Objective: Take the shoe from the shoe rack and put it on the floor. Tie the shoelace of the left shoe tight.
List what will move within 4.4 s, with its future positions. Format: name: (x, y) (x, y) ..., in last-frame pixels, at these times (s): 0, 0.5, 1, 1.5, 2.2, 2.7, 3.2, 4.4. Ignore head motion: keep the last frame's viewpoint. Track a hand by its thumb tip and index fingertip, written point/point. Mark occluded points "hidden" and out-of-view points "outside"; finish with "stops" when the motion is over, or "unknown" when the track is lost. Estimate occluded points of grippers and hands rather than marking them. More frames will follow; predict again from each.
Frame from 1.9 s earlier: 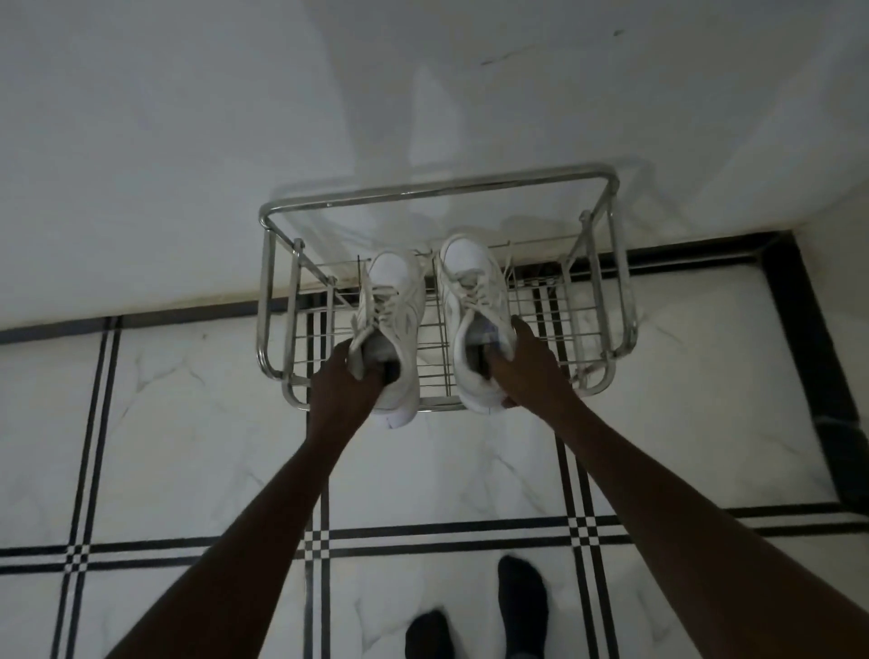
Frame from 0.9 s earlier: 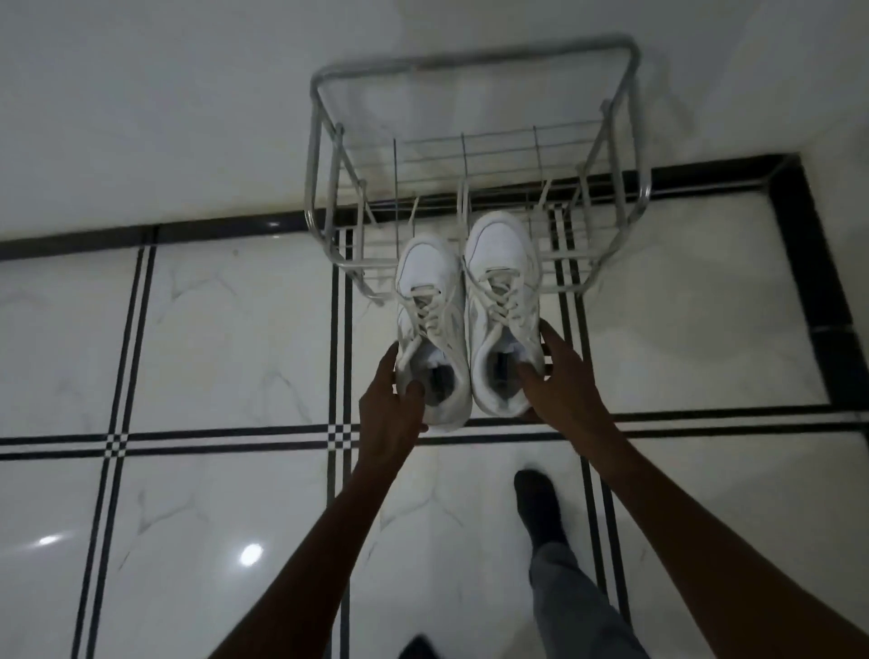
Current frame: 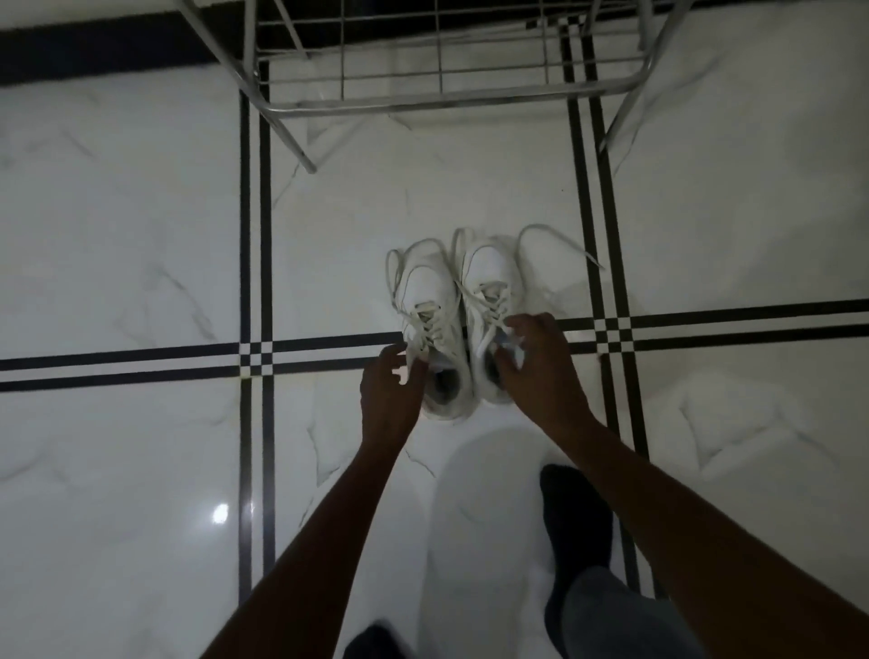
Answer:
white lace-up sneaker: (434, 336) (431, 342) (415, 351) (412, 356) (412, 360) (409, 362) (400, 384) (407, 364)
left hand: (424, 353)/(409, 347) (417, 337)/(412, 337) (387, 333)/(382, 338) (381, 336)/(382, 347) (385, 345)/(384, 353) (380, 326)/(381, 342) (359, 288)/(391, 302) (301, 327)/(301, 345)
right hand: (495, 349)/(507, 325) (439, 331)/(445, 333) (445, 326)/(441, 324) (435, 327)/(435, 328) (417, 332)/(424, 333) (413, 326)/(414, 324) (363, 339)/(368, 353) (477, 286)/(480, 303)

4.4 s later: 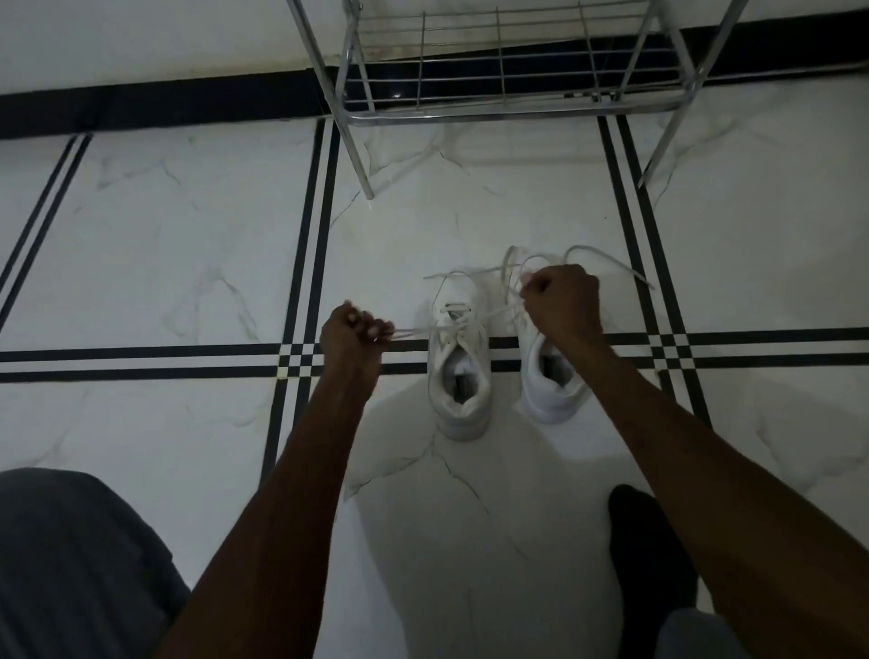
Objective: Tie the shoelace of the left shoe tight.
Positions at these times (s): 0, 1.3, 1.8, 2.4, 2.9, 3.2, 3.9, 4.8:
left hand: (354, 310)/(355, 321) (420, 360)/(426, 358) (422, 348)/(422, 357) (417, 281)/(432, 299) (439, 304)/(455, 285) (453, 302)/(453, 287) (448, 303)/(426, 273) (392, 329)/(404, 324)
right hand: (535, 276)/(535, 298) (502, 337)/(497, 346) (508, 337)/(503, 342) (478, 278)/(463, 285) (468, 300)/(481, 288) (461, 301)/(457, 297) (475, 307)/(470, 304) (515, 306)/(537, 302)

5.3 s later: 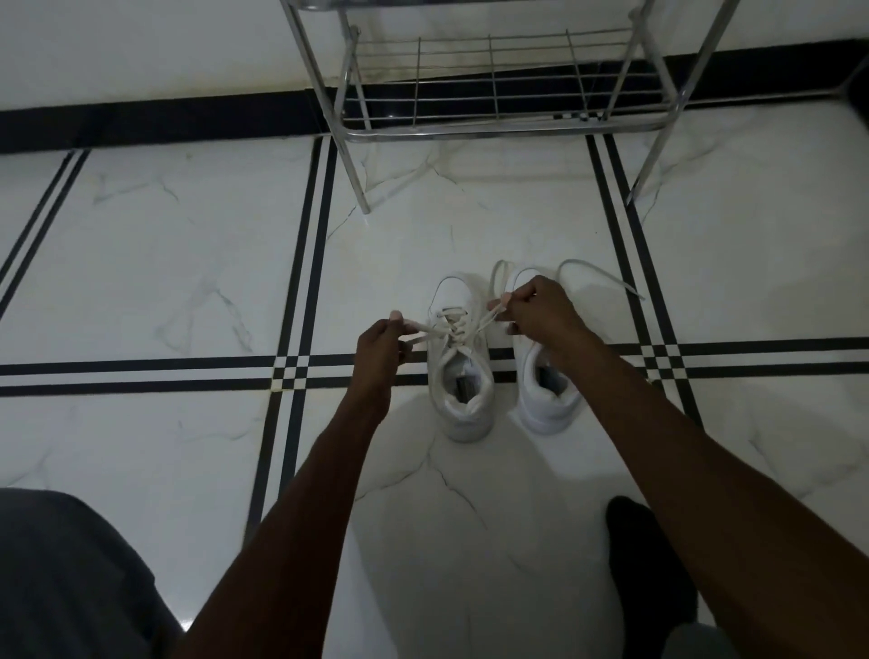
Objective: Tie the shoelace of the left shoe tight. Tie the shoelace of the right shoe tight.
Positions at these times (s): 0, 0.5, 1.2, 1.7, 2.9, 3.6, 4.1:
white lace-up sneaker: (459, 357) (463, 357) (462, 356) (463, 357) (462, 357) (413, 353) (428, 349)
left hand: (395, 316)/(417, 334) (392, 328)/(401, 339) (432, 335)/(423, 312) (433, 362)/(431, 343) (415, 354)/(423, 358) (379, 322)/(378, 334) (545, 348)/(527, 337)
right hand: (507, 304)/(508, 312) (512, 324)/(515, 309) (472, 367)/(474, 316) (481, 356)/(472, 329) (489, 344)/(490, 350) (461, 345)/(447, 349) (569, 334)/(583, 326)

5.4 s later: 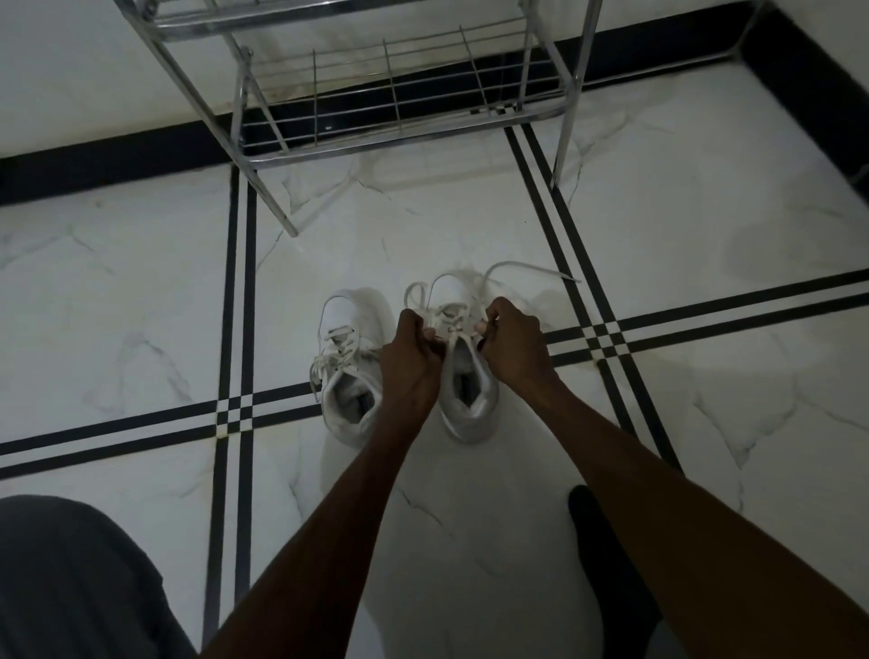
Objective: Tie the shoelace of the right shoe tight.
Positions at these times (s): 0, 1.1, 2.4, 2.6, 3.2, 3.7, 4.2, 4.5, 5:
left hand: (419, 345)/(430, 336) (433, 291)/(459, 312) (319, 292)/(338, 313) (326, 307)/(335, 324) (421, 349)/(433, 341) (397, 379)/(412, 367) (406, 373)/(415, 362) (410, 335)/(410, 353) (409, 320)/(393, 331)
right hand: (486, 331)/(491, 330) (452, 314)/(456, 316) (523, 305)/(518, 313) (508, 312)/(522, 338) (490, 328)/(478, 329) (491, 340)/(492, 336) (494, 343)/(496, 343) (497, 310)/(506, 328) (478, 283)/(461, 288)

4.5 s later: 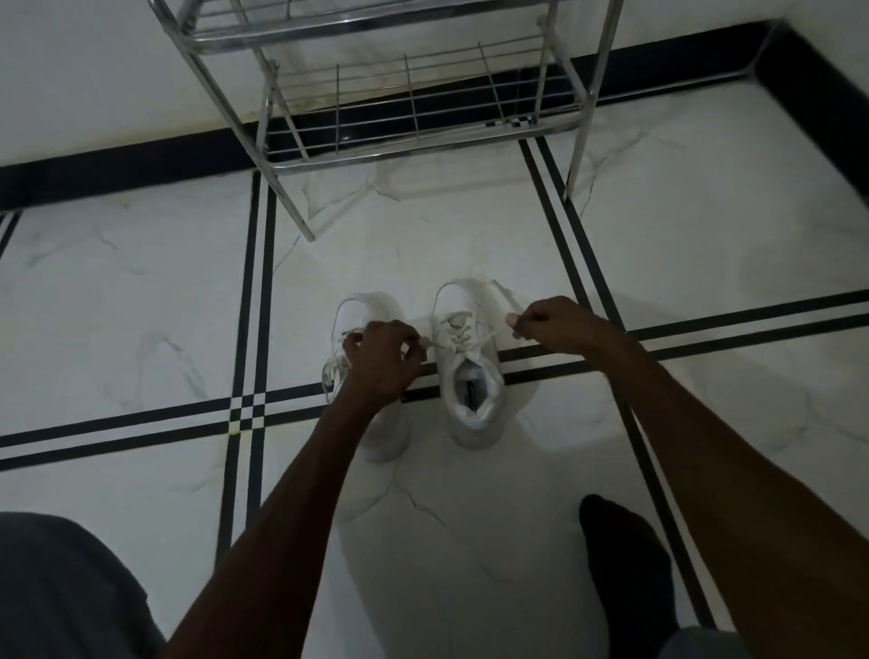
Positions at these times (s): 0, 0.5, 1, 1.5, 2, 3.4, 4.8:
left hand: (422, 339)/(421, 356) (421, 324)/(405, 334) (432, 291)/(445, 312) (451, 315)/(460, 303) (453, 321)/(432, 292) (409, 358)/(408, 355) (435, 371)/(436, 367)
right hand: (508, 316)/(516, 335) (490, 290)/(473, 293) (483, 307)/(486, 297) (462, 311)/(461, 307) (459, 308)/(458, 305) (517, 347)/(528, 352) (498, 347)/(489, 343)

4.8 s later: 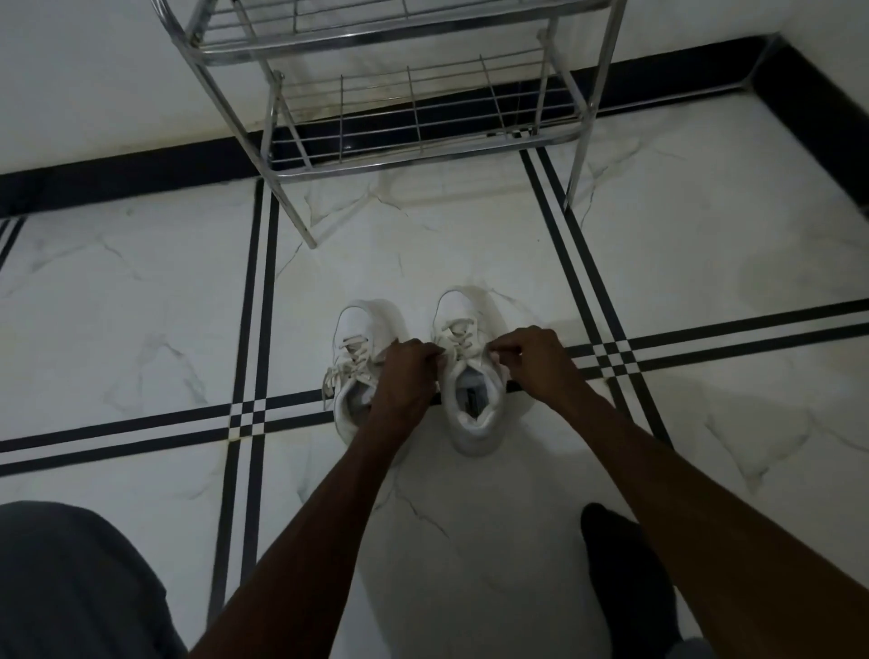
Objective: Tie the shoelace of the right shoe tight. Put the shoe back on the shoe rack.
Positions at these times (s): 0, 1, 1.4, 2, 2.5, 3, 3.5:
white lace-up sneaker: (361, 378) (361, 378) (364, 384) (379, 354) (381, 171) outside outside
white lace-up sneaker: (468, 371) (466, 370) (455, 369) (439, 346) (481, 163) outside outside
left hand: (437, 378)/(438, 374) (419, 369)/(426, 369) (347, 355)/(319, 366) (375, 377)/(365, 356) (362, 195)/(337, 188) outside outside
right hand: (500, 354)/(490, 350) (510, 366)/(506, 368) (468, 396)/(465, 362) (447, 370)/(454, 331) (506, 198)/(515, 152) outside outside

